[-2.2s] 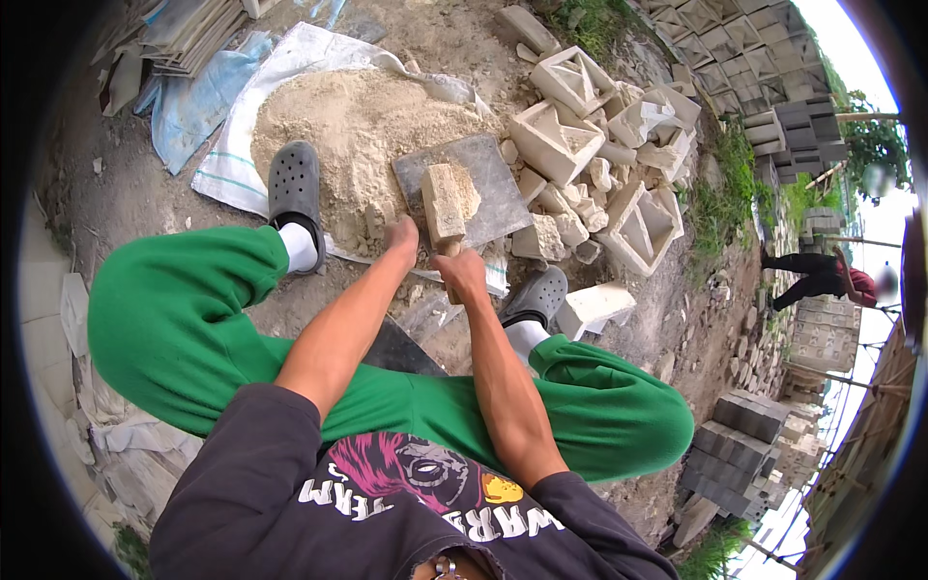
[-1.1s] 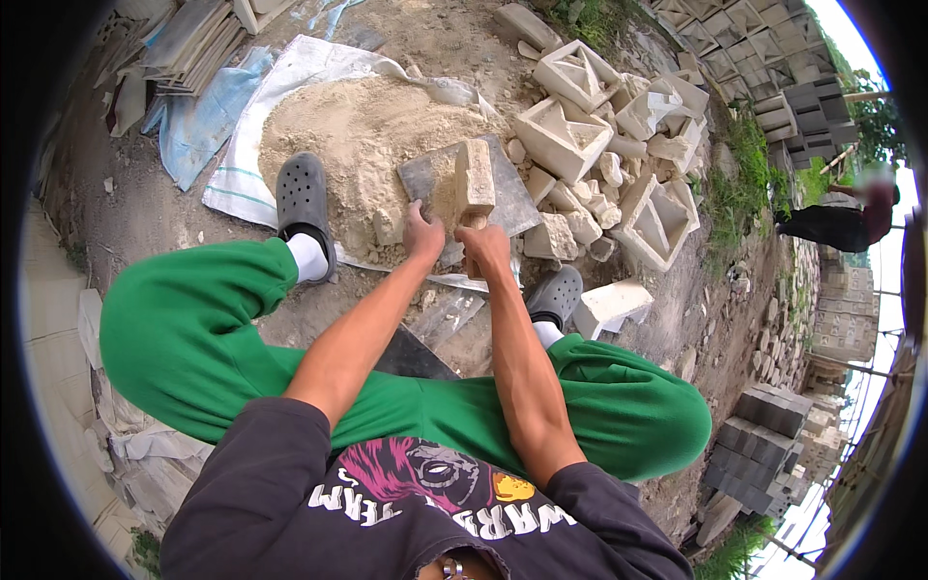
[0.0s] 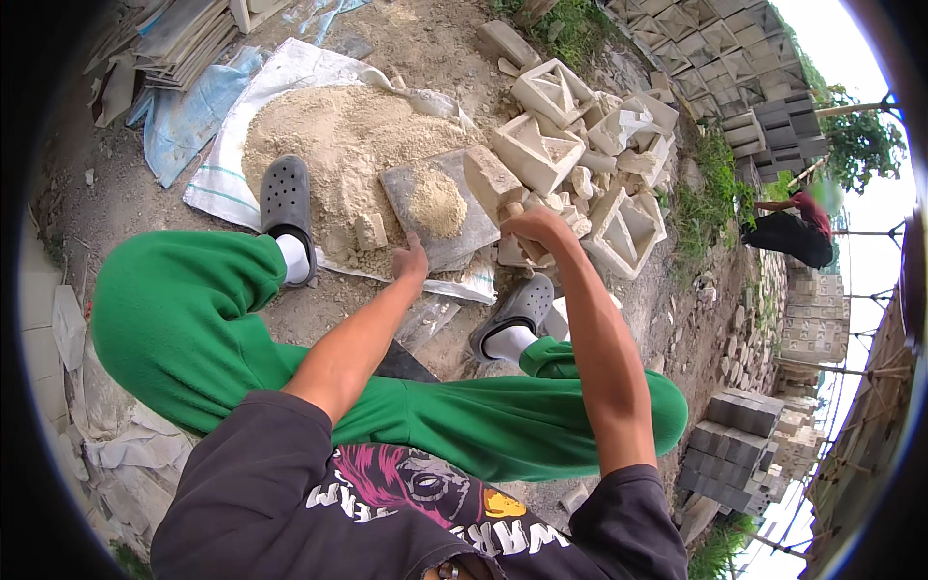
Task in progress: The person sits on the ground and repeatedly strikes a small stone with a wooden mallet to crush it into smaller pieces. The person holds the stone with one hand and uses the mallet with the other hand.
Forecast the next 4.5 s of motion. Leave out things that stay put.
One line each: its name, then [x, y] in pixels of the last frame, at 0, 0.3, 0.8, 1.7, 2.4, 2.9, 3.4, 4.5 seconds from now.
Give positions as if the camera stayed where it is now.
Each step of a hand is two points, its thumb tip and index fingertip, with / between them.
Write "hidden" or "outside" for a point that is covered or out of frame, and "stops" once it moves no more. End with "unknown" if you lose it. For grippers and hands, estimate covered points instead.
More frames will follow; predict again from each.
wooden mallet: [493, 186] [597, 187] [570, 215] [492, 163] [488, 137] [528, 187] [517, 234] [528, 235]
gray square tile: [442, 207] [451, 196] [446, 175] [428, 122] [411, 128] [451, 213] stops
small cream stone chunk: [370, 231] [370, 231] [370, 231] [370, 231] [370, 231] [370, 231] [370, 223] [417, 202]
left hand: [412, 230]/[414, 255] [424, 210]/[417, 232] [410, 190]/[416, 211] [380, 134]/[386, 140] [386, 138]/[389, 144] [428, 237]/[415, 236] [371, 228]/[347, 236] [408, 195]/[389, 190]
right hand: [508, 233]/[523, 239] [617, 250]/[633, 247] [601, 277]/[612, 272] [527, 212]/[537, 188] [529, 198]/[541, 188] [566, 236]/[576, 231] [566, 273]/[570, 260] [574, 276]/[576, 261]

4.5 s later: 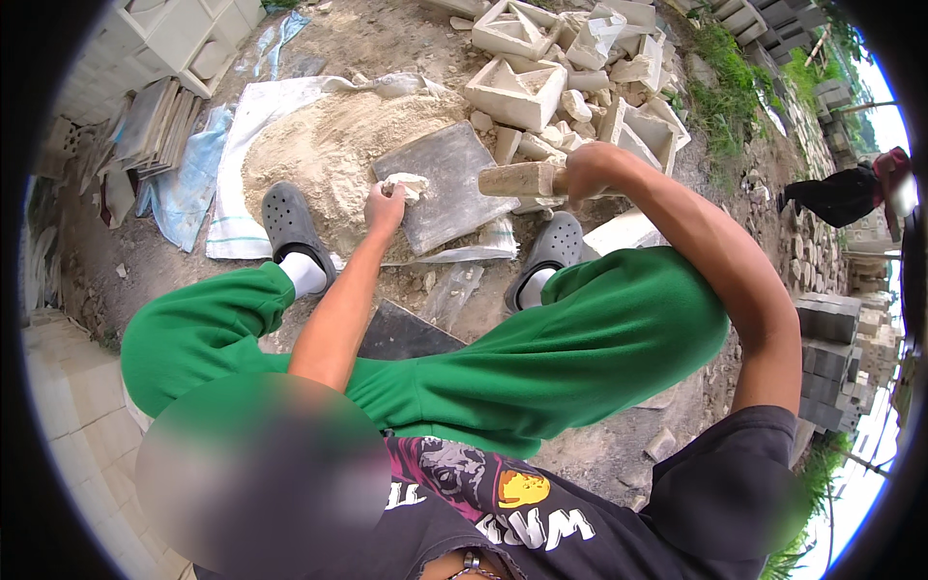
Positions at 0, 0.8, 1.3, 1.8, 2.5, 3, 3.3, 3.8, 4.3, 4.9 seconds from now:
wooden mallet: [519, 180] [440, 166] [436, 194] [438, 181] [449, 184] [447, 197] [451, 205] [456, 204] [448, 198] [462, 203]
small cream stone chunk: [407, 186] [400, 169] [407, 172] [408, 174] [412, 174] [410, 167] [407, 175] [401, 183] [403, 164] [414, 179]
left hand: [400, 182]/[384, 184] [416, 169]/[398, 166] [415, 172]/[397, 174] [412, 174]/[399, 177] [415, 175]/[404, 181] [412, 166]/[402, 173] [412, 173]/[400, 158] [407, 187]/[387, 178] [408, 170]/[408, 159] [423, 169]/[422, 165]
right hand: [581, 207]/[582, 192] [435, 218]/[447, 222] [446, 242]/[458, 238] [435, 232]/[443, 234] [440, 237]/[451, 240] [440, 253]/[451, 259] [448, 262]/[453, 261] [446, 263]/[456, 266] [444, 261]/[455, 262] [450, 264]/[464, 262]

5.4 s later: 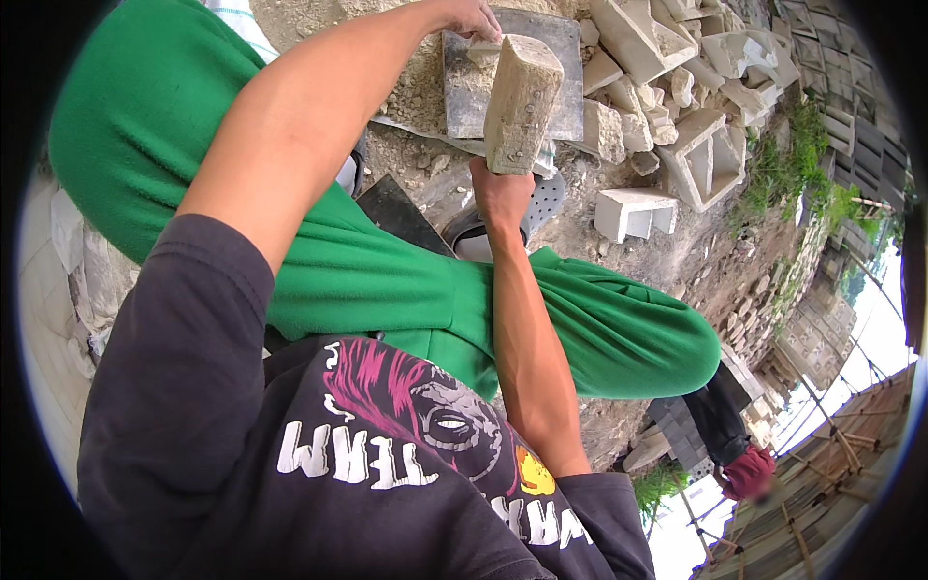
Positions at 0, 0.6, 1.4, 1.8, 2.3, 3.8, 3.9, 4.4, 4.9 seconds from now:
wooden mallet: [521, 107] [521, 102] [516, 103] [538, 102] stops
small cream stone chunk: [484, 49] [481, 48] [485, 45] [487, 41] [498, 38] [477, 24] stops
left hand: [487, 41]/[490, 36] [487, 44]/[494, 38] [492, 40]/[495, 34] [488, 38]/[490, 33] [491, 31]/[494, 28] [413, 100]/[420, 84] [412, 99]/[424, 82] [412, 95]/[411, 85] [467, 61]/[467, 46]
right hand: [472, 159]/[487, 159] [474, 156]/[485, 156] [472, 159]/[485, 161] [481, 148]/[494, 149] [488, 148]/[492, 155] [479, 140]/[476, 146] stops

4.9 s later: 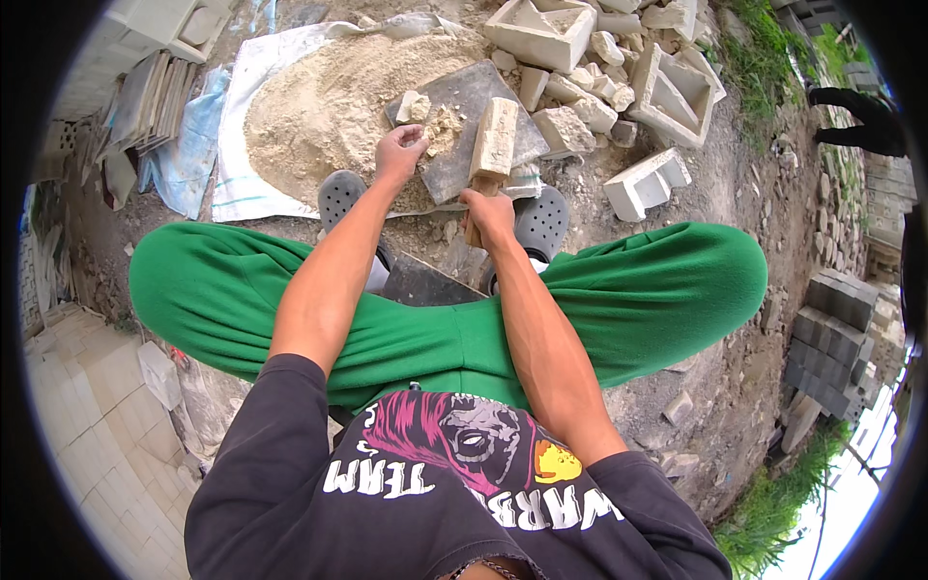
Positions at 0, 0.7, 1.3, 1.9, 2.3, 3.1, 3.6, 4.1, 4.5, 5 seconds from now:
wooden mallet: [494, 142] [492, 141] [491, 141] [493, 139] [482, 136] stops
left hand: [426, 139]/[422, 128] [402, 185]/[397, 177] [409, 155]/[404, 157] [436, 151]/[429, 134] [448, 143]/[444, 125] [446, 143]/[442, 130] stops

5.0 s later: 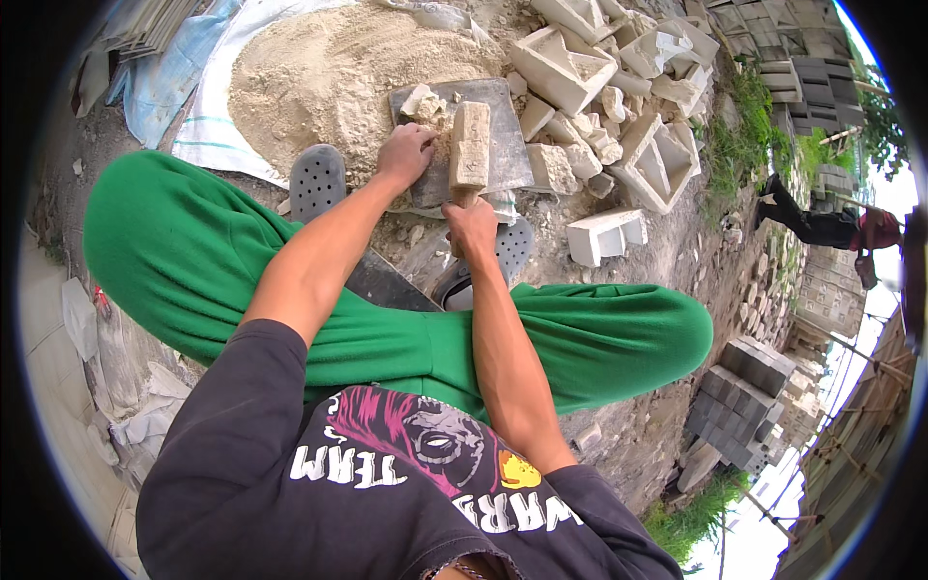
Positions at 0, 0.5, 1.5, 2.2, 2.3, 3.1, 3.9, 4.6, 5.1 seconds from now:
wooden mallet: [470, 148] [489, 142] [467, 140] [461, 141] [473, 135] [494, 112] [459, 138] stops
right hand: [449, 205]/[457, 212] [455, 194]/[462, 202] [439, 199]/[453, 198] [443, 197]/[452, 201] [450, 190]/[460, 193] [445, 175]/[458, 173] [442, 196]/[455, 193] stops

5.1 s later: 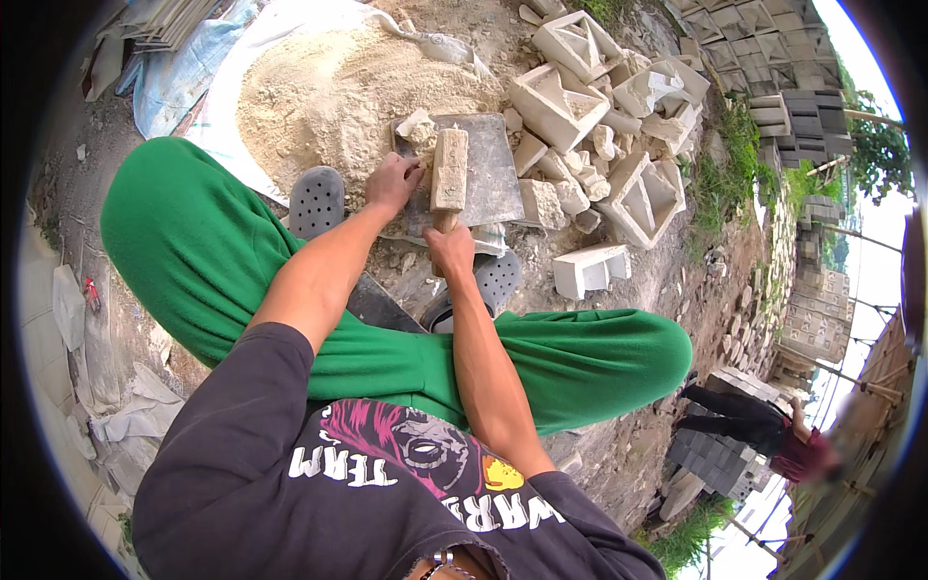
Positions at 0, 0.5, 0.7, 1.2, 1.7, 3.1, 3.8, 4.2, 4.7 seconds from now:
wooden mallet: [450, 173] [448, 170] [453, 164] [454, 167] [472, 153] [429, 179] [474, 177] [472, 174] [443, 162]
left hand: [420, 172]/[414, 164] [412, 180]/[418, 162] [410, 178]/[416, 166] [413, 172]/[417, 163] [423, 170]/[428, 164] [383, 148]/[380, 145] [431, 128]/[436, 125] [426, 164]/[436, 149] [385, 162]/[384, 153]
right hand: [430, 225]/[447, 225] [431, 226]/[444, 230] [430, 224]/[443, 225] [433, 225]/[443, 230] [440, 209]/[454, 211] [418, 238]/[432, 236] [432, 221]/[439, 227] [432, 219]/[440, 225] [418, 217]/[428, 220]

